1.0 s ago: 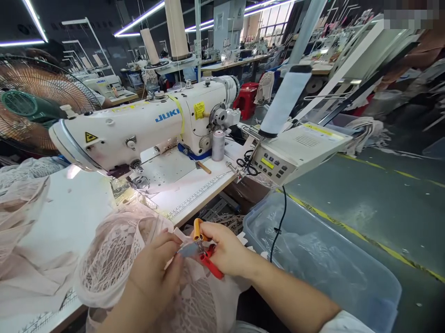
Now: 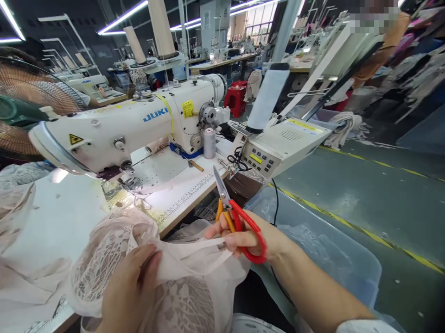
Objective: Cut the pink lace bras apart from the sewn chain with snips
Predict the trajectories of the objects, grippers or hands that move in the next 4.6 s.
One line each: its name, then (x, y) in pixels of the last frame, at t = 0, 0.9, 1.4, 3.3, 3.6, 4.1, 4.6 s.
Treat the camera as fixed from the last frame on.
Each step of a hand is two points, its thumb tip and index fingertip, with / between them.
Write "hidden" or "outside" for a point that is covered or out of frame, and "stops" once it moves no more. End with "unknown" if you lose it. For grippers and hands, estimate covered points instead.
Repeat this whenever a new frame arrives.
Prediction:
red and orange handled scissors: (234, 215) (185, 248) (188, 253) hidden (218, 260) (181, 276) (189, 276)
pink lace bra: (167, 282) (150, 293) (147, 299) hidden outside outside (179, 322)
right hand: (223, 240)/(224, 230) (166, 258)/(190, 249) (177, 255)/(187, 253) unknown

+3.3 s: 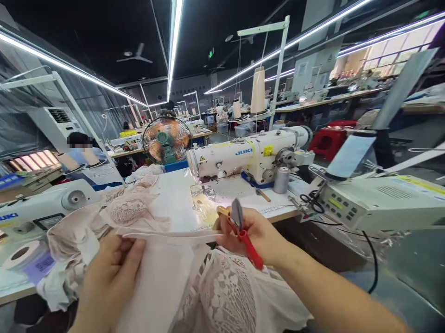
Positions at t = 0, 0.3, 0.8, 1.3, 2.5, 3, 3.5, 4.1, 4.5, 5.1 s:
red and orange handled scissors: (241, 231) (278, 245) (244, 251) (248, 259) (251, 244) (248, 240) (248, 240) (265, 270) (256, 263) (255, 260)
pink lace bra: (205, 287) (237, 285) (241, 277) (237, 276) (242, 266) (248, 270) (248, 269) (232, 263) (231, 263) (225, 267)
left hand: (147, 241)/(141, 236) (215, 243)/(209, 242) (225, 239)/(221, 240) (221, 244)/(219, 248) unknown
right hand: (214, 250)/(232, 238) (256, 247)/(269, 247) (247, 262)/(246, 253) (253, 267)/(257, 259) (255, 257)/(260, 246) (252, 252)/(257, 244) (250, 253)/(259, 242) (260, 288)/(274, 276) (246, 276)/(266, 271) (251, 279)/(265, 264)

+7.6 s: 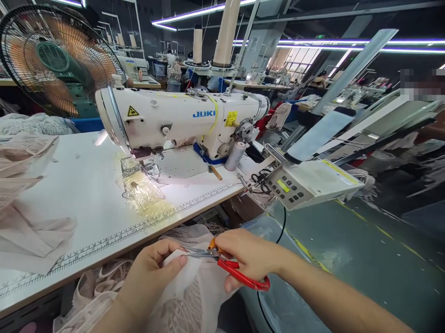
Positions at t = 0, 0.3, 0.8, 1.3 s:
red and orange handled scissors: (224, 260) (228, 263) (234, 266) (232, 265)
pink lace bra: (188, 296) (192, 294) (197, 292) (197, 291)
right hand: (220, 297)/(228, 260) (225, 294)/(231, 264) (227, 290)/(240, 270) (226, 293)/(234, 264)

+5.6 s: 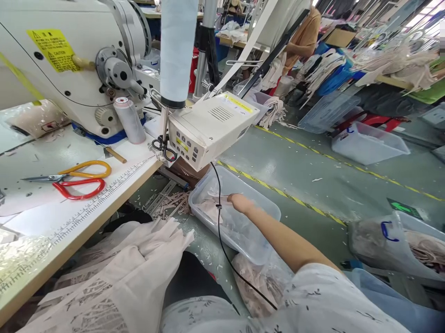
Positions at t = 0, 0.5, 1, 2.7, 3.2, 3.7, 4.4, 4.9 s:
right hand: (227, 203)/(227, 199) (228, 188)/(230, 184) (192, 266)/(187, 271) outside outside outside outside outside

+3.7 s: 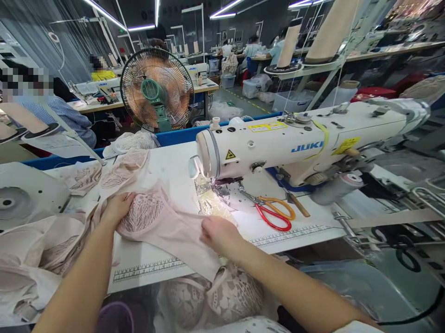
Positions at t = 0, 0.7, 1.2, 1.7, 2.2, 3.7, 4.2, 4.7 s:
pink lace bra cup with side band: (160, 222) (161, 225) (163, 223) (160, 239) (161, 247) (166, 260) (170, 261) (164, 263)
left hand: (136, 195)/(133, 200) (161, 206)/(163, 205) (164, 201)/(159, 203) (161, 215)/(160, 222) (155, 231)/(159, 227) (163, 240)/(158, 249) (162, 239)/(171, 242) (163, 240)/(166, 250)
right hand: (205, 235)/(207, 236) (205, 220)/(211, 223) (211, 217)/(216, 222) (166, 232)/(169, 222) (170, 238)/(167, 232) (170, 248)/(172, 245) (174, 245)/(177, 247) (175, 250)/(175, 255)

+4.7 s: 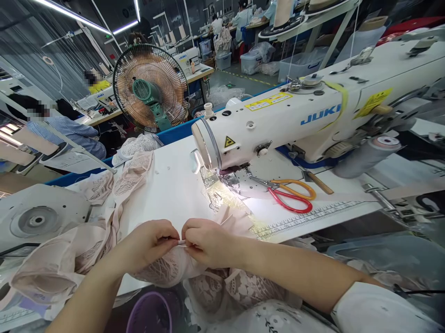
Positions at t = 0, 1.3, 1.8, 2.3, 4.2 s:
pink lace bra cup with side band: (174, 264) (186, 263) (199, 243) (183, 255) (180, 267)
left hand: (175, 239)/(180, 248) (175, 242)/(171, 241) unknown
right hand: (188, 247)/(188, 252) (238, 228)/(239, 228) (238, 209)/(245, 204) (244, 212)/(245, 206) (194, 234)/(191, 230)

